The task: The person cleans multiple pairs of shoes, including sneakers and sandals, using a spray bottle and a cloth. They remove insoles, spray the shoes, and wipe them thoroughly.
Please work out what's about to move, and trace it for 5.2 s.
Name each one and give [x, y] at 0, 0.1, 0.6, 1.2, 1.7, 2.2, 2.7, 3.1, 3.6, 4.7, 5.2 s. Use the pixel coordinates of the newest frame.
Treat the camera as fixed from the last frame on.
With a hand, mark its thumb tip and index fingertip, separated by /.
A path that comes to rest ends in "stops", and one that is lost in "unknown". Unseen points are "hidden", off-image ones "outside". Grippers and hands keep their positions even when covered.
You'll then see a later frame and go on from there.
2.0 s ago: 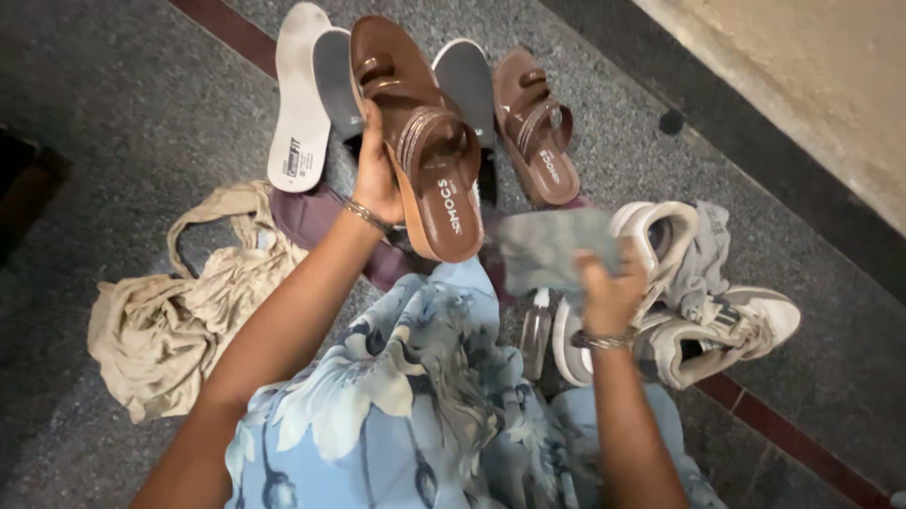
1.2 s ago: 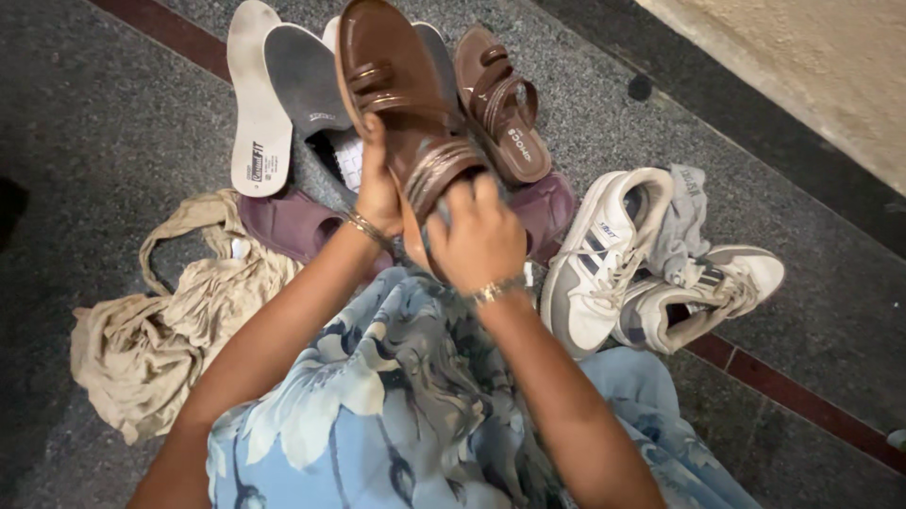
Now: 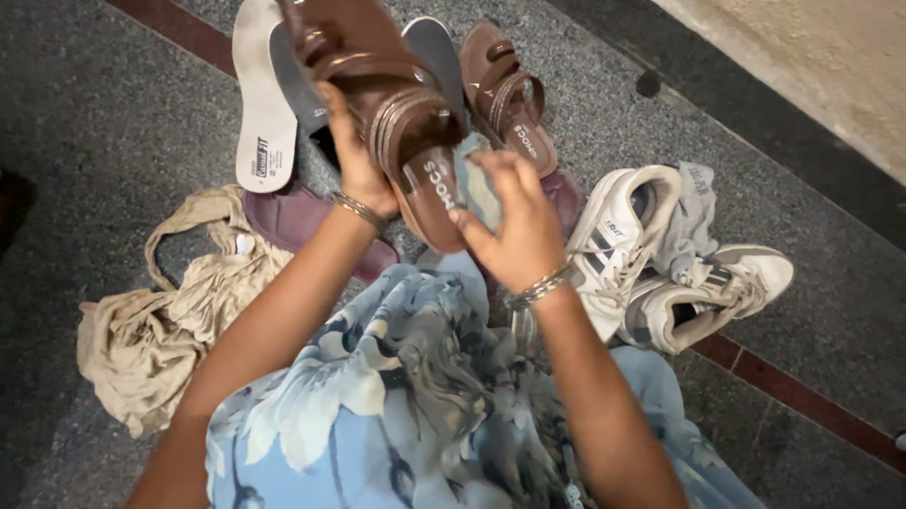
brown strappy sandal: [385, 107] [379, 114] [404, 116] [422, 125] [441, 138] [469, 190] [478, 211] [461, 206] [471, 224] [470, 228] [458, 233]
blue-grey wiping cloth: [477, 181] [466, 202] [476, 208] [468, 242] [510, 176] [466, 188] [540, 241] [482, 233] [536, 135] [554, 163] [539, 177]
left hand: [320, 92]/[404, 77] [319, 104]/[400, 87] [354, 113]/[391, 94] [394, 111]/[410, 97] [440, 129]/[438, 126] [448, 150]/[473, 157] [457, 159]/[488, 192] [450, 154]/[481, 185] [443, 153]/[509, 186] [466, 184]/[472, 218] [464, 184]/[466, 201]
right hand: [466, 217]/[482, 163] [463, 227]/[468, 180] [469, 242]/[480, 188] [466, 265]/[469, 217] [481, 227]/[463, 198] [487, 230]/[468, 179] [549, 251]/[529, 217] [501, 261]/[487, 230] [540, 199]/[540, 139] [544, 213]/[544, 158] [518, 246]/[498, 230]

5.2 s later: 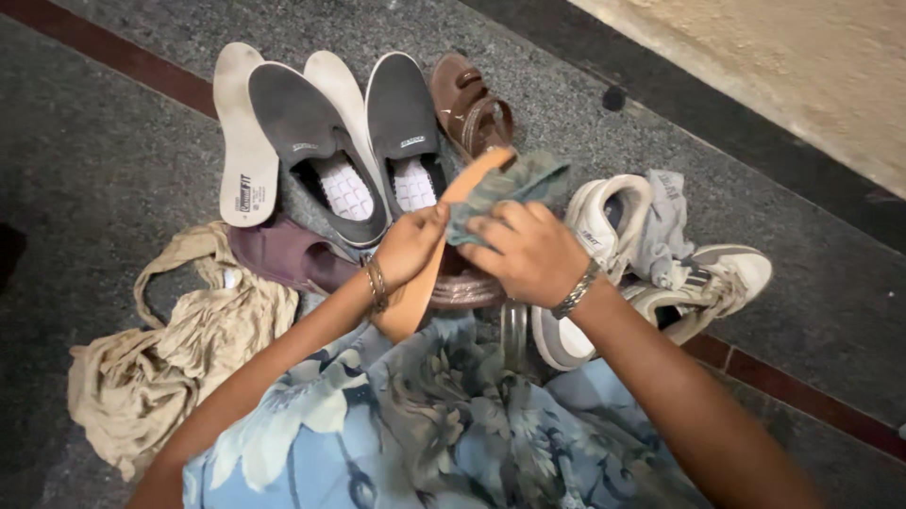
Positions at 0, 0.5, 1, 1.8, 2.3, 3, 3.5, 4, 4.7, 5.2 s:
brown strappy sandal: [442, 252] [441, 221] [440, 228] [458, 237] [455, 234] [453, 242] [433, 215] [420, 218] [440, 220] [431, 187]
blue-grey wiping cloth: [510, 191] [490, 199] [530, 200] [476, 220] [525, 261] [517, 250] [483, 154] [508, 201] [539, 162] [464, 183]
left hand: [442, 204]/[449, 220] [428, 182]/[446, 212] [400, 167]/[463, 194] [434, 183]/[465, 212] [427, 185]/[460, 215] [408, 178]/[472, 196] [380, 160]/[454, 180] [379, 157]/[446, 183] [398, 165]/[462, 196] [380, 176]/[417, 161]
right hand: [496, 259]/[476, 246] [491, 235]/[498, 190] [541, 222]/[544, 175] [485, 238]/[476, 208] [532, 257]/[517, 230] [523, 271]/[507, 256] [481, 201]/[475, 156] [526, 226]/[514, 193] [541, 181]/[544, 166] [483, 214]/[491, 206]

